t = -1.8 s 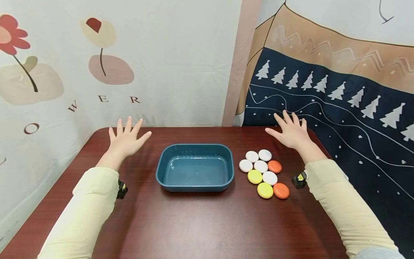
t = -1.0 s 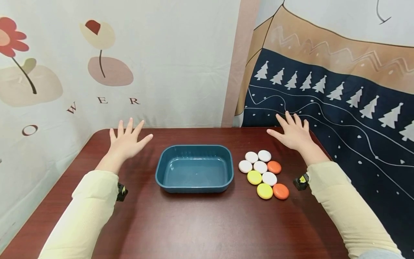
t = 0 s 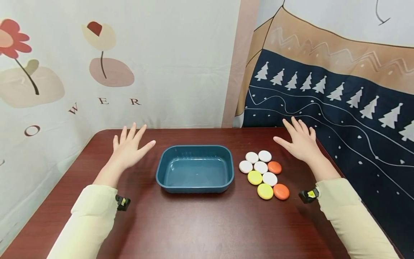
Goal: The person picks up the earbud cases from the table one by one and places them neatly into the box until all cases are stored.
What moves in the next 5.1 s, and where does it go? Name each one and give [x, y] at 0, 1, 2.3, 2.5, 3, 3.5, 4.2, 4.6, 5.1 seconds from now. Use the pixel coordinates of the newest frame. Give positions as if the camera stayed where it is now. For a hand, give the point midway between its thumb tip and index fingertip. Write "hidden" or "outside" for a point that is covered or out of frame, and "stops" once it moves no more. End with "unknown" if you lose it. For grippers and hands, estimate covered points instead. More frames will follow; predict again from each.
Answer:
left hand: [143, 133] [145, 144] [150, 154] [152, 155] [155, 158] stops
right hand: [275, 128] [280, 144] [278, 158] [277, 159] [274, 162] [271, 164] stops

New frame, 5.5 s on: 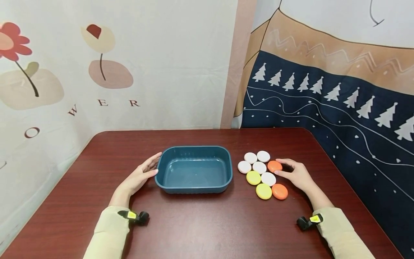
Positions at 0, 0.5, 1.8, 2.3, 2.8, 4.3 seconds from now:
orange round earbud case: [275, 167] [275, 165] [256, 156] [244, 157] [233, 158] [211, 168]
right hand: [270, 165] [271, 164] [252, 156] [240, 156] [229, 157] [206, 167]

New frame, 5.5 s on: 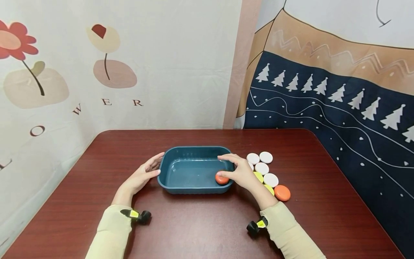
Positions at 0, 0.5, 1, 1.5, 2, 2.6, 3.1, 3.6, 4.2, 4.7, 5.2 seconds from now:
right hand: [212, 165] [221, 159] [234, 150] [246, 147] [255, 146] [261, 148] [262, 151] [262, 154] stops

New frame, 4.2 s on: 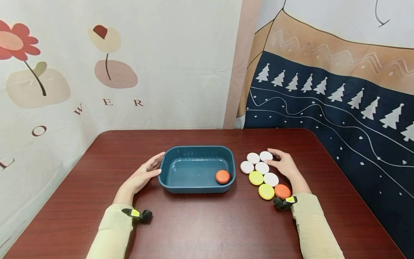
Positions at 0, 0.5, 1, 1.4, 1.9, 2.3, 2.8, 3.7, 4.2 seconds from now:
white round earbud case: [266, 157] [266, 157] [267, 157] [266, 156] [265, 156] [263, 155] [258, 154] [247, 152] [239, 154]
right hand: [262, 155] [261, 155] [261, 155] [261, 154] [260, 154] [257, 154] [252, 153] [241, 151] [233, 153]

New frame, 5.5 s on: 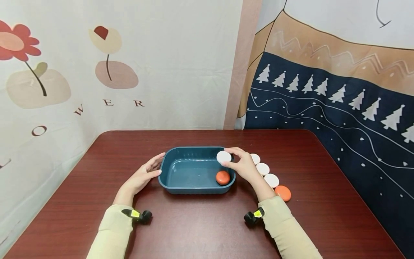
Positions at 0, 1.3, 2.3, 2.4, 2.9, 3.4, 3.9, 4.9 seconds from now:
right hand: [218, 156] [218, 155] [230, 151] [231, 150] [239, 148] [245, 149] [246, 152] [246, 156]

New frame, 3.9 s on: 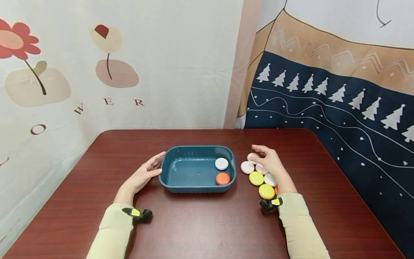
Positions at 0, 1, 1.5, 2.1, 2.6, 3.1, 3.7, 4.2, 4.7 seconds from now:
white round earbud case: [253, 158] [253, 158] [254, 158] [254, 157] [254, 156] [253, 155] [250, 153] [246, 152] [233, 152]
right hand: [246, 151] [246, 155] [247, 155] [247, 155] [247, 154] [246, 152] [243, 151] [238, 150] [229, 149]

